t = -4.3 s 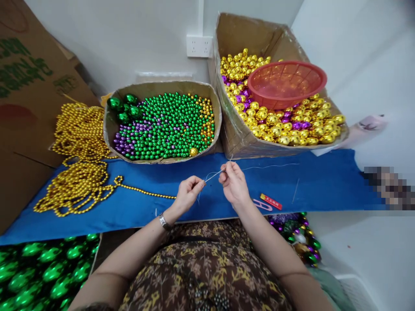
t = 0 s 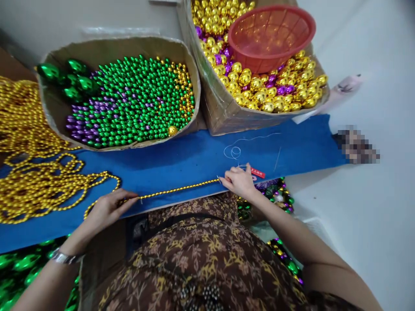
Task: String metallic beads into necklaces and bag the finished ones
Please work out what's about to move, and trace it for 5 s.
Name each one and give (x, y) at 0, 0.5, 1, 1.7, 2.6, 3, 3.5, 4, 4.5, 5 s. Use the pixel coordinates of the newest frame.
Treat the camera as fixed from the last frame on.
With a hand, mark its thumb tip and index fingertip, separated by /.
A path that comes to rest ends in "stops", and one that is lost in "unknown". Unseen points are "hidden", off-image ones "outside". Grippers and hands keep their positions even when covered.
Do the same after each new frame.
long gold bead strand: (42, 188) (50, 185) (37, 192) (32, 189) (20, 189) (12, 193) (24, 188) outside outside (25, 191)
short gold bead strand: hidden hidden hidden hidden (192, 156) (235, 140) (239, 140) stops
pink thread snips: (254, 178) (254, 178) (254, 178) (254, 178) (254, 178) (254, 178) (240, 174) (216, 156) (198, 151) (216, 151)
left hand: (137, 199)/(138, 198) (140, 201)/(141, 197) (138, 200)/(139, 200) (135, 182)/(138, 180) (117, 164)/(115, 168) (103, 149)/(98, 151) (118, 150)/(114, 151) (107, 143)/(103, 145) (98, 140)/(93, 139) (156, 168)/(154, 171)
right hand: (221, 177)/(229, 182) (222, 178)/(228, 183) (222, 179)/(230, 184) (220, 165)/(228, 171) (202, 153)/(204, 155) (256, 137)/(256, 134) (245, 177)/(240, 171) (217, 160)/(216, 154) (196, 154)/(200, 151) (221, 150)/(218, 149)

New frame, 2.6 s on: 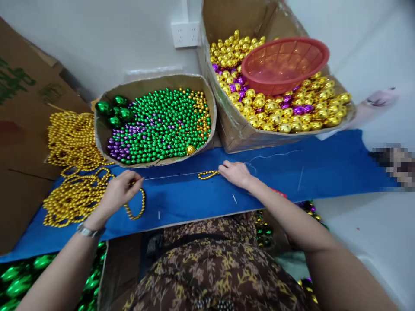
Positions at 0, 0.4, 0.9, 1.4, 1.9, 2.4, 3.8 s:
long gold bead strand: (77, 199) (71, 202) (81, 199) (62, 208) (65, 205) (80, 201) (150, 196)
short gold bead strand: (209, 175) (252, 159) (256, 160) (256, 160) (256, 160) (256, 160) (247, 165)
pink thread snips: (268, 202) (268, 202) (261, 196) (233, 178) (215, 171) (233, 170) (363, 242)
left hand: (144, 180)/(142, 183) (135, 167)/(131, 168) (147, 168)/(144, 169) (140, 163)/(137, 164) (134, 161)/(131, 161) (175, 184)/(173, 187) (311, 215)/(305, 215)
right hand: (219, 172)/(220, 173) (275, 157)/(275, 153) (265, 198)/(259, 192) (234, 179)/(232, 173) (213, 173)/(216, 169) (237, 169)/(234, 168) (356, 247)/(347, 238)

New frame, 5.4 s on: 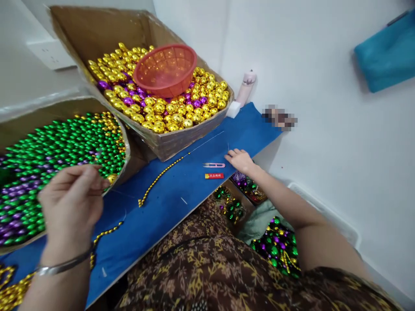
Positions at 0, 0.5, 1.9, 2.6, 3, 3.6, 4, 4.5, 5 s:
short gold bead strand: (159, 177) (164, 171) (161, 172) (160, 173) (160, 173) (158, 175) (160, 173) stops
pink thread snips: (215, 165) (215, 165) (215, 165) (215, 165) (215, 165) (215, 165) (215, 165) (204, 176) (221, 163)
long beading needle: (228, 145) (227, 150) (170, 188) (165, 192) (165, 193) (162, 198) (161, 217) (163, 215) (160, 214)
left hand: (94, 168)/(89, 168) (144, 191)/(147, 194) (152, 193)/(155, 195) (155, 196)/(159, 196) (155, 196)/(158, 196) (152, 196)/(156, 194) (140, 197)/(143, 200) (145, 199)/(147, 200) (146, 197)/(147, 199)
right hand: (228, 159)/(224, 158) (226, 157)/(222, 158) (179, 194)/(172, 191) (173, 198)/(166, 197) (172, 199)/(166, 198) (167, 202)/(163, 201) (159, 208)/(155, 205) (197, 189)/(199, 183) (217, 174)/(216, 166)

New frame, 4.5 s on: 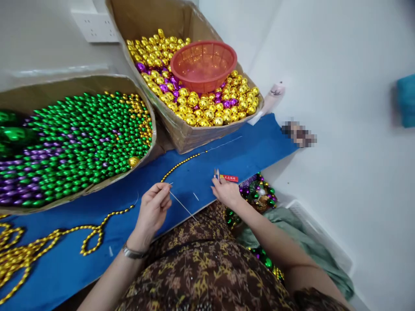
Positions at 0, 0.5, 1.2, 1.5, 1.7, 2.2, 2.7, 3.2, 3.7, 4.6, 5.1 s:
short gold bead strand: (182, 162) (181, 164) (186, 162) (187, 166) (211, 161) (219, 157) (199, 160) (210, 153) stops
pink thread snips: (217, 176) (237, 167) (240, 170) stops
long beading needle: (184, 207) (181, 205) (191, 220) (228, 134) (223, 113) outside (141, 29) (162, 162) (167, 177) (166, 180) (165, 180)
left hand: (170, 187)/(169, 189) (171, 186)/(170, 188) (168, 181)/(167, 182) (154, 187)/(152, 191) (148, 191)/(149, 193) (171, 175)/(172, 178) (144, 179)/(150, 180) (133, 162)/(136, 159) (152, 108)/(155, 102) (178, 104)/(180, 97) (177, 99)/(181, 96)
right hand: (211, 188)/(213, 182) (233, 177)/(232, 169) (176, 199)/(166, 200) (211, 144)/(208, 148) (207, 125)/(205, 132) (174, 13)/(172, 46) (157, 114)/(155, 125) (175, 175)/(173, 181) (182, 182)/(180, 185) (179, 183)/(179, 187) (179, 184)/(179, 189)

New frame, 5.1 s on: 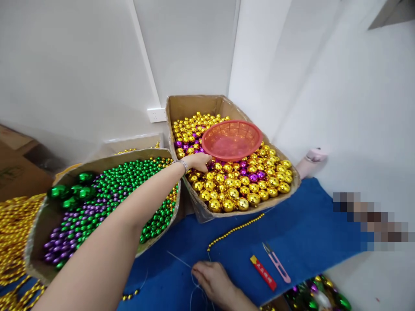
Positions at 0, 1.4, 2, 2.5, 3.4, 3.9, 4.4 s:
long beading needle: (180, 260) (185, 259) (182, 262) (184, 263) (177, 244) (170, 249) (174, 241)
large purple bead: (210, 165) (159, 224) stops
large purple bead: hidden hidden hidden (216, 165) (120, 224) (123, 228) (123, 228)
large gold bead: hidden hidden (225, 169) (225, 165) (141, 225) stops
left hand: (205, 170)/(209, 165) (224, 174)/(222, 168) (226, 176)/(224, 170) (227, 174)/(226, 162) (131, 240)/(137, 224) (158, 230)/(160, 224) (133, 222)/(135, 218)
right hand: (194, 272)/(193, 279) (198, 274)/(196, 280) (195, 276)/(194, 282) (197, 277)/(194, 283) (182, 270)/(178, 258) (176, 271)/(173, 259) (182, 275)/(178, 261)

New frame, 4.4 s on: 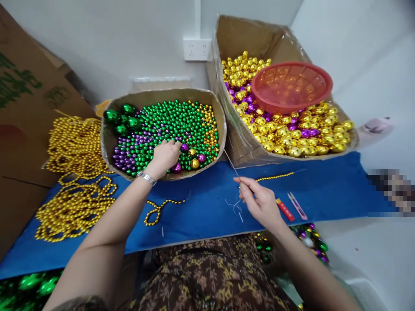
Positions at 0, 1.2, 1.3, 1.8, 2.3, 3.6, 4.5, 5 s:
long beading needle: (231, 164) (205, 181) (204, 181) (202, 181) (210, 174) (204, 185) (206, 194) (205, 192)
small green bead: hidden (186, 165) (185, 165) (186, 166) (219, 185) (212, 191) (211, 197) (209, 196)
large purple bead: (177, 168) (177, 168) (177, 168) (177, 168) (177, 168) (190, 176) (197, 188) (195, 186)
left hand: (181, 152)/(181, 150) (184, 161)/(188, 162) (183, 161)/(187, 162) (184, 165)/(185, 164) (181, 160)/(181, 156) (196, 179)/(194, 168) (203, 191)/(200, 178) (202, 188)/(199, 177)
right hand: (241, 186)/(234, 179) (219, 196)/(211, 191) (219, 196)/(212, 191) (217, 196)/(210, 192) (224, 191)/(218, 188) (220, 196)/(212, 192) (217, 201)/(211, 196) (215, 201)/(210, 199)

